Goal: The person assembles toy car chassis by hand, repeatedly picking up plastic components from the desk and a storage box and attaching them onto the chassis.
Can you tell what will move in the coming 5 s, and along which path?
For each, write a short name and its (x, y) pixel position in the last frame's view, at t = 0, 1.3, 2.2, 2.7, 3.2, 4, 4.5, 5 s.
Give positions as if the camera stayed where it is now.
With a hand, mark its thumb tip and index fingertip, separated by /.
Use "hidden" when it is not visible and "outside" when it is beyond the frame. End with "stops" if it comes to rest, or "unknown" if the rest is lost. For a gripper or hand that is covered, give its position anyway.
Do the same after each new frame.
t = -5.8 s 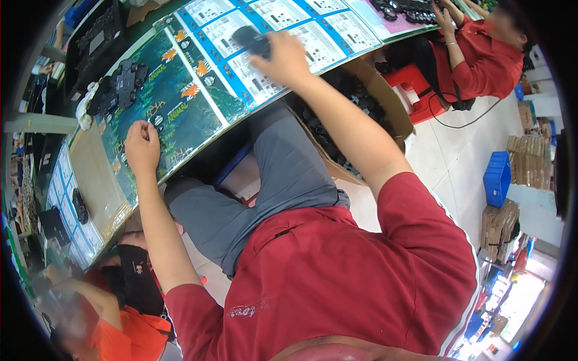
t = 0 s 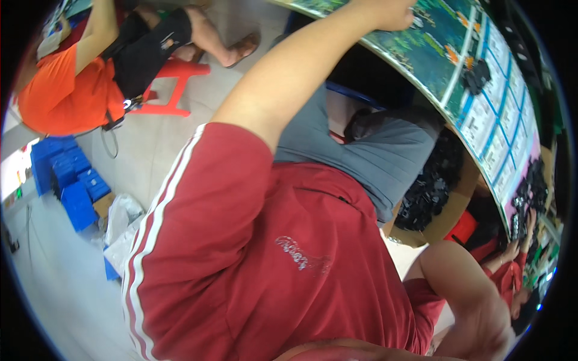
black toy car chassis: (476, 77) (476, 85) (482, 97) (484, 99) (484, 100) (483, 97) (481, 92) (481, 92)
left hand: (410, 8)/(402, 3) (394, 7)/(387, 3) (401, 11)/(396, 7) (405, 13)/(400, 9) (407, 13)/(401, 9) (402, 11)/(397, 7) (394, 6)/(388, 3) (393, 6)/(388, 2)
right hand: outside (465, 95)/(481, 95) (473, 100)/(488, 104) (476, 104)/(491, 108) (475, 104)/(490, 108) (473, 100)/(487, 105) stops

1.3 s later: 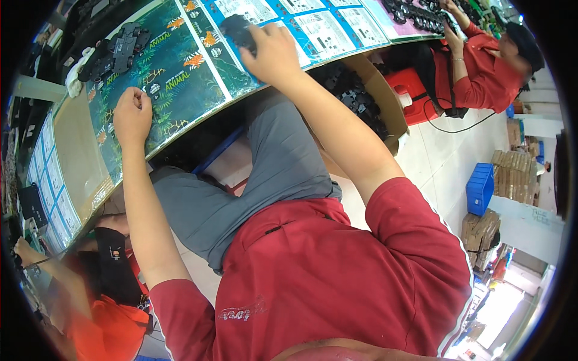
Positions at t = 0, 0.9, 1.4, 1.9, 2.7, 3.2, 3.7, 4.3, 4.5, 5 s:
black toy car chassis: (240, 32) (256, 28) (258, 27) (260, 26) (255, 28) stops
right hand: (246, 50)/(253, 28) (257, 40)/(269, 21) (263, 38)/(274, 18) (264, 38)/(276, 19) (255, 41)/(267, 23) (250, 43)/(263, 24) stops

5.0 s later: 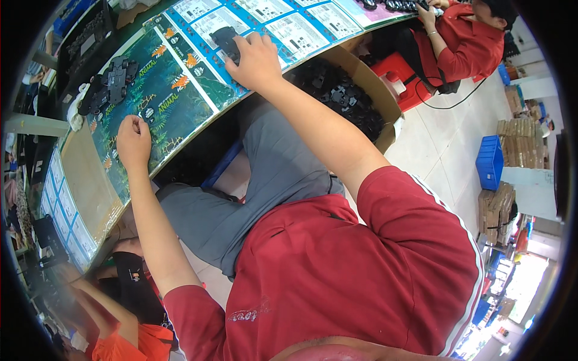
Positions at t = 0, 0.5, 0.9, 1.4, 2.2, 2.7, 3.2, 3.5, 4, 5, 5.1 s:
black toy car chassis: (228, 44) (229, 46) (262, 32) (350, 3) (324, 19) (166, 156) (77, 219) (71, 225) (84, 224) stops
left hand: (142, 122)/(139, 123) (144, 121)/(141, 124) (142, 121)/(140, 125) (141, 124)/(139, 128) (150, 122)/(148, 124) (159, 157)/(168, 144) (105, 216)/(102, 202) (92, 212)/(91, 198) (121, 220)/(113, 222) (113, 197)/(108, 196) (114, 196)/(109, 195)
right hand: (231, 59)/(240, 40) (232, 60)/(241, 41) (267, 45)/(274, 30) (355, 15)/(362, 4) (328, 30)/(336, 17) (210, 167)/(195, 142) (223, 57)/(227, 48) stops

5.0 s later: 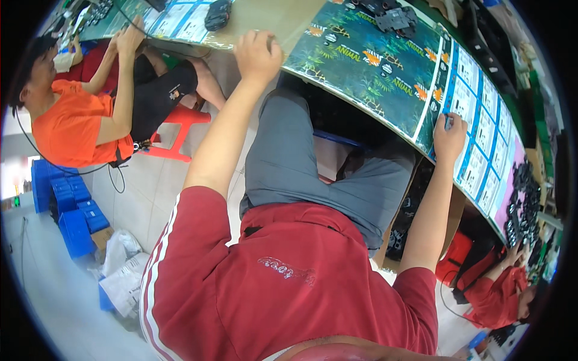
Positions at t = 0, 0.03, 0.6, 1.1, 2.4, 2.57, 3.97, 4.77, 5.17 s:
black toy car body shell: hidden hidden hidden hidden (515, 222) (496, 187) (338, 132) (505, 199) (506, 214)
left hand: (275, 42)/(272, 36) (276, 43)/(273, 36) (274, 44)/(272, 34) (258, 40)/(258, 30) (257, 41)/(251, 38) (281, 45)/(278, 41) (337, 139)/(339, 131) (338, 73)/(338, 67) (339, 73)/(338, 66)
right hand: (444, 115)/(451, 114) (444, 115)/(451, 114) (441, 117)/(447, 118) (454, 140)/(459, 137) (506, 205)/(505, 212) (490, 197)/(486, 196) (364, 160)/(345, 143) (498, 209)/(503, 206) (502, 216)/(507, 222)

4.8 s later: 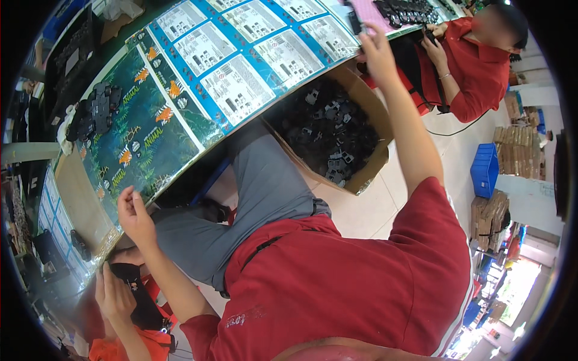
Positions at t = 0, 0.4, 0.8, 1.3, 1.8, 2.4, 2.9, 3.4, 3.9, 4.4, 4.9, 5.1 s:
black toy car body shell: (353, 20) (383, 18) hidden hidden hidden hidden hidden hidden hidden hidden hidden hidden
black plastic frame with opening: hidden hidden hidden (337, 5) (317, 19) (328, 18) (315, 29) (208, 146) (171, 137) (176, 152) (188, 121) (203, 148)
small black plastic component: hidden hidden hidden hidden hidden hidden hidden hidden hidden hidden (283, 38) (216, 121)
left hand: (136, 192)/(133, 187) (139, 186)/(134, 183) (137, 192)/(133, 186) (138, 188)/(134, 183) (143, 186)/(138, 181) (150, 175)/(144, 173) (146, 181)/(142, 176) (212, 147)/(217, 150) (174, 139)/(175, 140) (187, 145)/(184, 147) (190, 125)/(195, 132) (202, 147)/(206, 151)
right hand: (361, 35)/(363, 26) (383, 25)/(394, 20) outside (351, 5)/(351, 4) (329, 15)/(331, 12) (335, 16)/(336, 12) (327, 24)/(331, 20) (229, 125)/(222, 116) outside outside (288, 33)/(282, 21) (222, 122)/(210, 104)

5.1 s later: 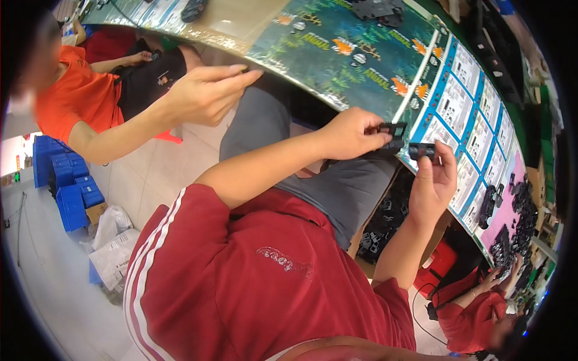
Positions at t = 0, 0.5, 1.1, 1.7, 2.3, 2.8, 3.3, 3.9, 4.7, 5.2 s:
black plastic frame with opening: (387, 137) (313, 138) (287, 128) (276, 126) (266, 124) (323, 167) (324, 168) (331, 172) (333, 173) (318, 161)
small black plastic component: (422, 151) (324, 134) hidden hidden hidden hidden hidden hidden hidden hidden
left hand: (389, 137)/(383, 140) (312, 144)/(313, 145) (285, 133)/(287, 133) (188, 83)/(205, 68) (273, 155)/(279, 149) (326, 170)/(323, 167) (328, 172)/(325, 167) (327, 179)/(331, 169) (330, 171)/(332, 171) (317, 154)/(314, 155)
right hand: (423, 158)/(435, 143) (322, 142)/(331, 122) (306, 139)/(308, 118) (402, 119)/(404, 117) (346, 147)/(351, 139) (337, 177)/(344, 160) (322, 178)/(332, 160) (332, 172)/(330, 163) (338, 169)/(337, 159) (327, 163)/(327, 151)

